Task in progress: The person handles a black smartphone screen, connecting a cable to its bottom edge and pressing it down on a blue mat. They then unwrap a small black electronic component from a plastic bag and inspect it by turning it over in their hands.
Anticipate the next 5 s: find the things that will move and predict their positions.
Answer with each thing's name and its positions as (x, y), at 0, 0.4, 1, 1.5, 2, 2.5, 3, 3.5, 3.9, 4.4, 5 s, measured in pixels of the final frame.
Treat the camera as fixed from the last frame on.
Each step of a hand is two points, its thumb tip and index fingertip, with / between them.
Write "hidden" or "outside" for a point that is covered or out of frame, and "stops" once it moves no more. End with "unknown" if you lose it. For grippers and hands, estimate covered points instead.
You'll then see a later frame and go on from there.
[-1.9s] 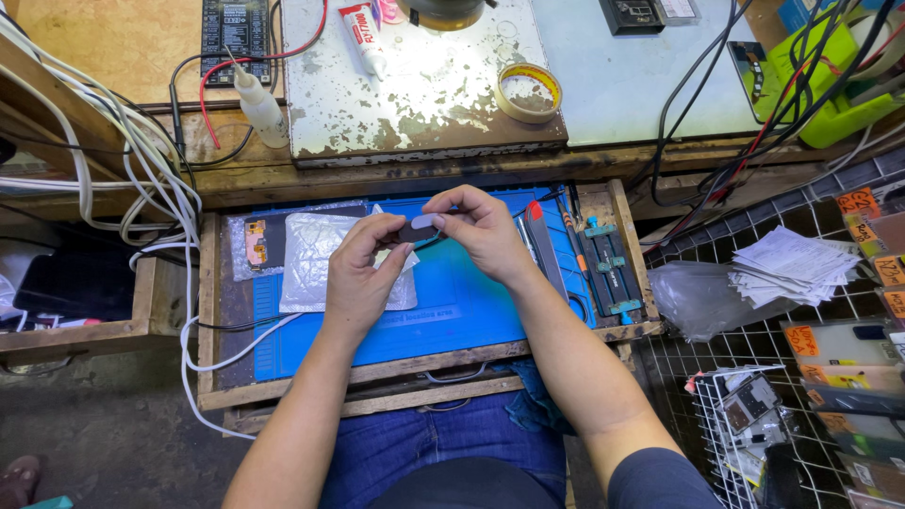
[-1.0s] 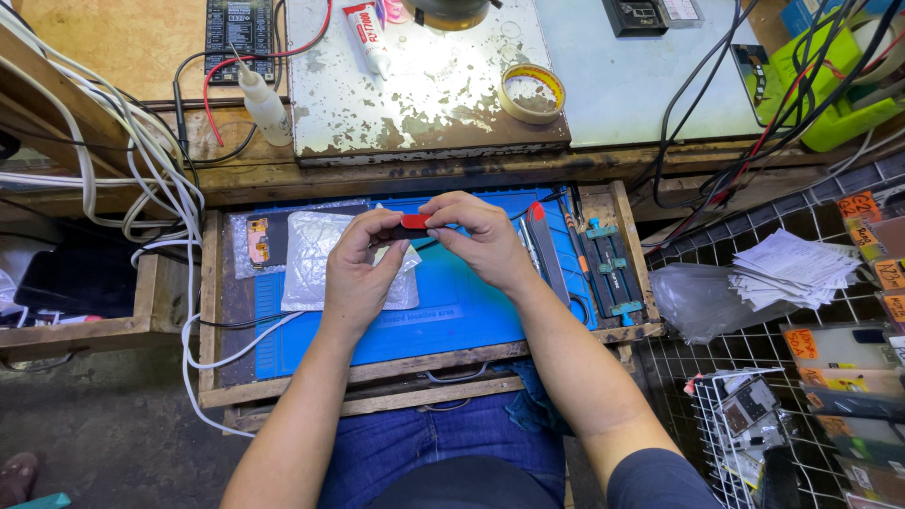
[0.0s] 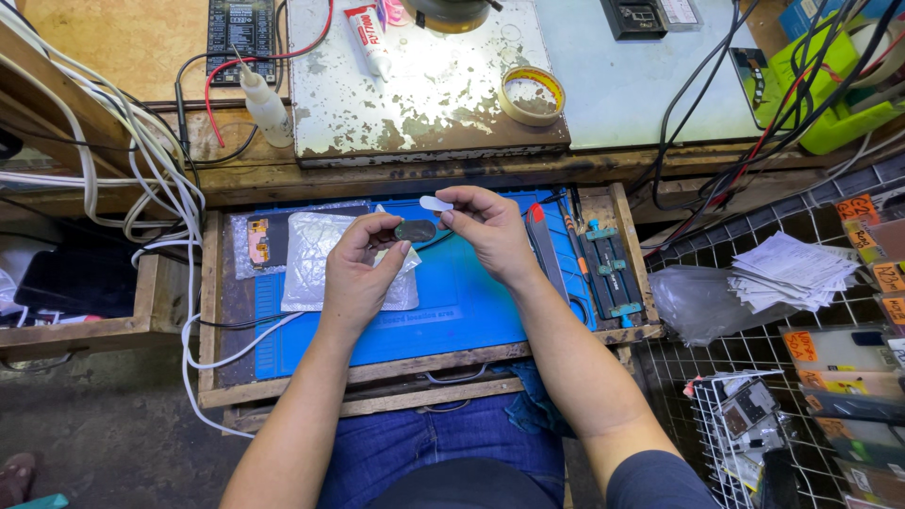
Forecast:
small oval film with red reflective sheen: (436, 204) (415, 224) (410, 232) (408, 232) (411, 235) (413, 233) (415, 232) (417, 233) (416, 233) (416, 233) (426, 214)
right hand: (446, 215)/(439, 195) (433, 234)/(424, 223) (428, 242)/(417, 233) (428, 240)/(419, 235) (424, 240)/(418, 223) (427, 231)/(422, 214) (427, 229)/(423, 213) (429, 226)/(423, 212) (429, 229)/(423, 213) (429, 226)/(423, 214) (443, 207)/(433, 202)

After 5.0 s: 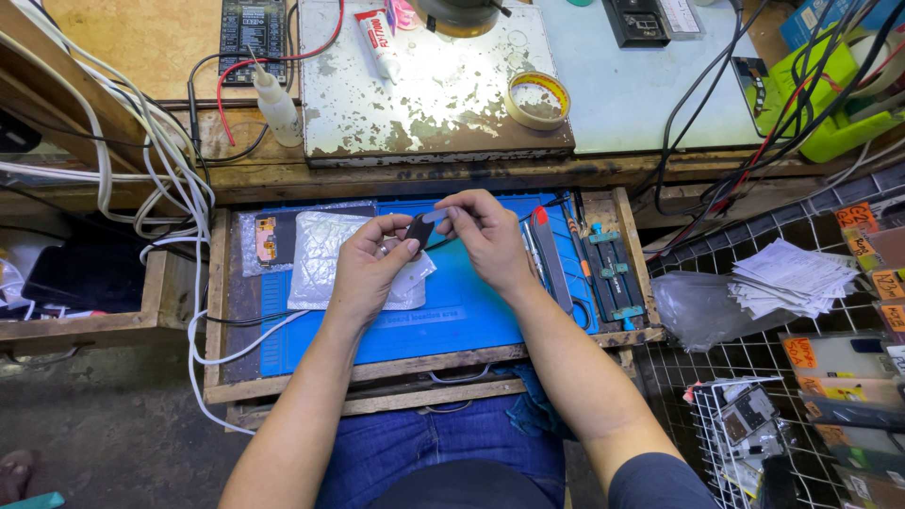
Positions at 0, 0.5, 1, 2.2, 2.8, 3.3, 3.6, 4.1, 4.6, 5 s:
small black oval electronic component: (417, 232) (399, 224) (398, 225) (398, 225) (395, 222) (407, 228) (413, 223) stops
small oval film with red reflective sheen: (434, 216) (406, 220) (407, 220) (407, 221) (403, 218) hidden hidden hidden hidden hidden
left hand: (416, 244)/(413, 220) (406, 241)/(395, 210) (398, 236)/(398, 210) (394, 236)/(396, 211) (395, 236)/(388, 210) (396, 233)/(390, 213) (396, 231)/(397, 218) stops
right hand: (451, 210)/(442, 204) (419, 243)/(417, 230) (412, 246)/(410, 232) (412, 246)/(410, 233) (407, 252)/(409, 231) (415, 244)/(413, 223) (427, 227)/(423, 211) (436, 220)/(422, 204) stops

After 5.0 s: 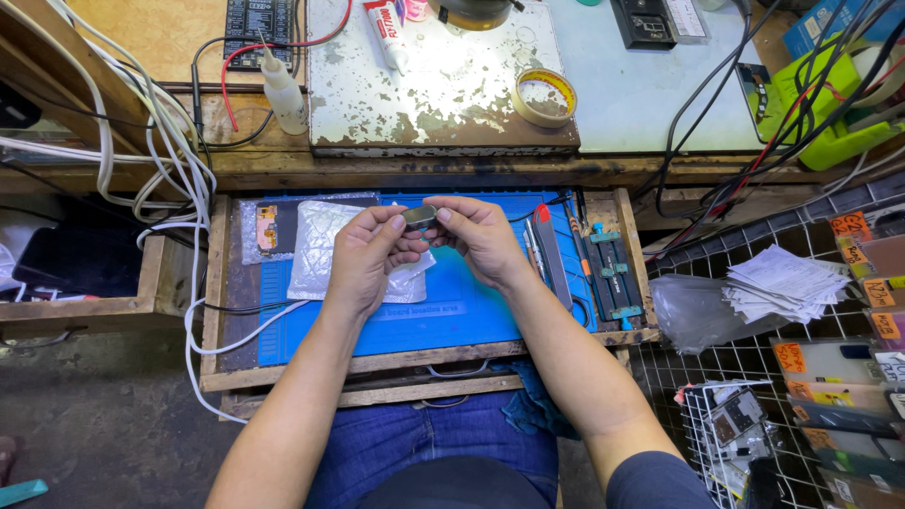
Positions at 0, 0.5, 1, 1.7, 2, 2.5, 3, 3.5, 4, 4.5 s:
right hand: (445, 214)/(429, 202) (445, 214)/(430, 207) (432, 229)/(424, 203) (428, 237)/(424, 204) stops

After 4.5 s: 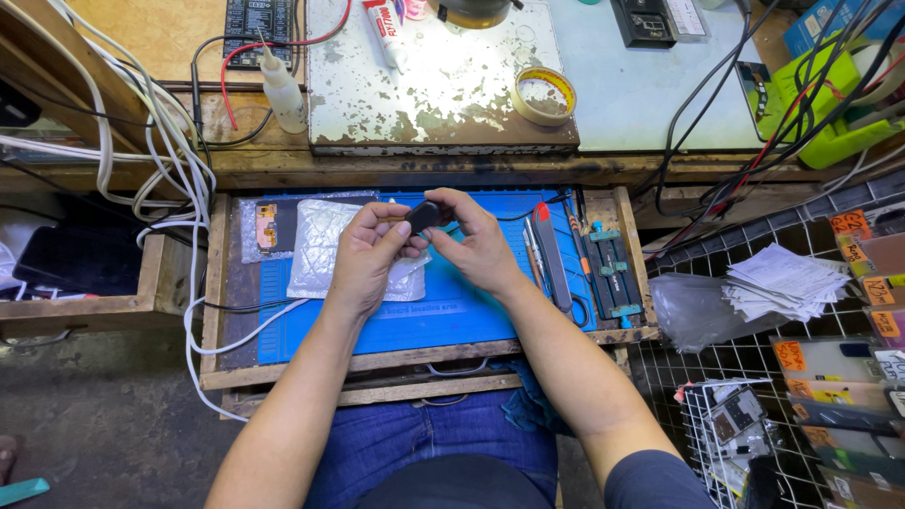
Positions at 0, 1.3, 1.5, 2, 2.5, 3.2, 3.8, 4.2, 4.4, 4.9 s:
small black oval electronic component: (423, 216) (420, 216) (420, 216) (423, 216) (424, 215) (426, 213) (460, 127) (462, 42) stops
right hand: (428, 234)/(427, 195) (433, 226)/(426, 196) (431, 227)/(424, 196) (429, 232)/(424, 197) (429, 231)/(428, 194) (436, 220)/(430, 190) (468, 135)/(470, 113) (461, 54)/(466, 35) (463, 56)/(469, 34) (463, 61)/(472, 33)

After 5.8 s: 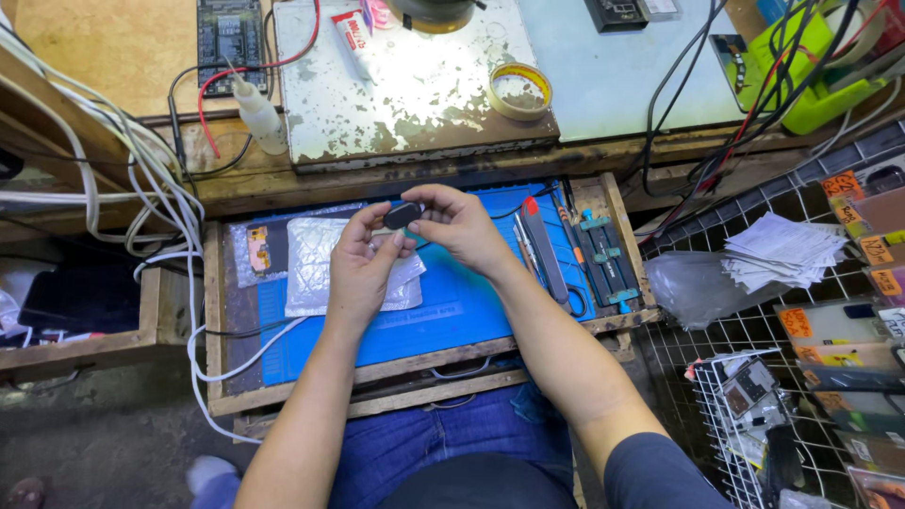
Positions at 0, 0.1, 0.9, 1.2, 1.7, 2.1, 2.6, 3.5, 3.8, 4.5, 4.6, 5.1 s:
left hand: (400, 235)/(392, 205) (396, 233)/(389, 207) (389, 232)/(396, 219) (390, 234)/(397, 227) (390, 235)/(399, 225) stops

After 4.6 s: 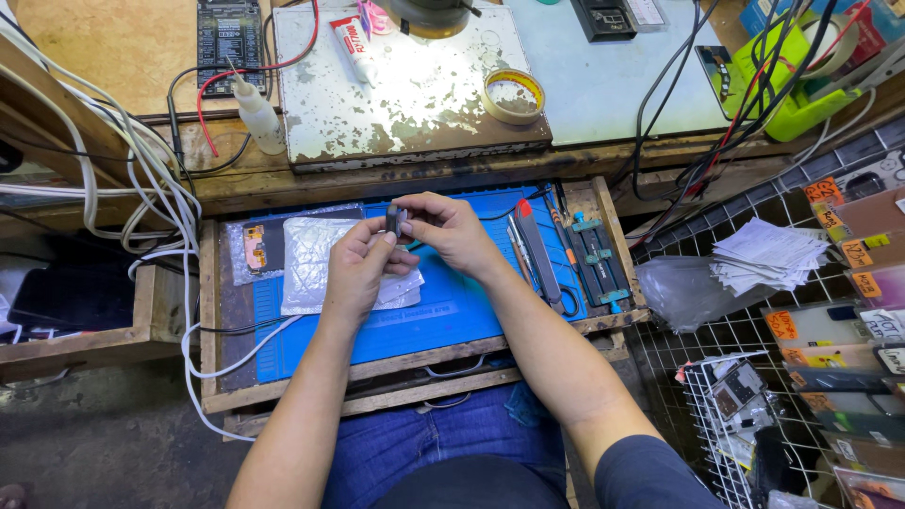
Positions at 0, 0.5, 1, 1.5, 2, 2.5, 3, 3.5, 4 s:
left hand: (391, 234)/(399, 222) (383, 230)/(401, 223) (374, 227)/(399, 224) (398, 236)/(395, 222) (404, 239)/(387, 222) stops

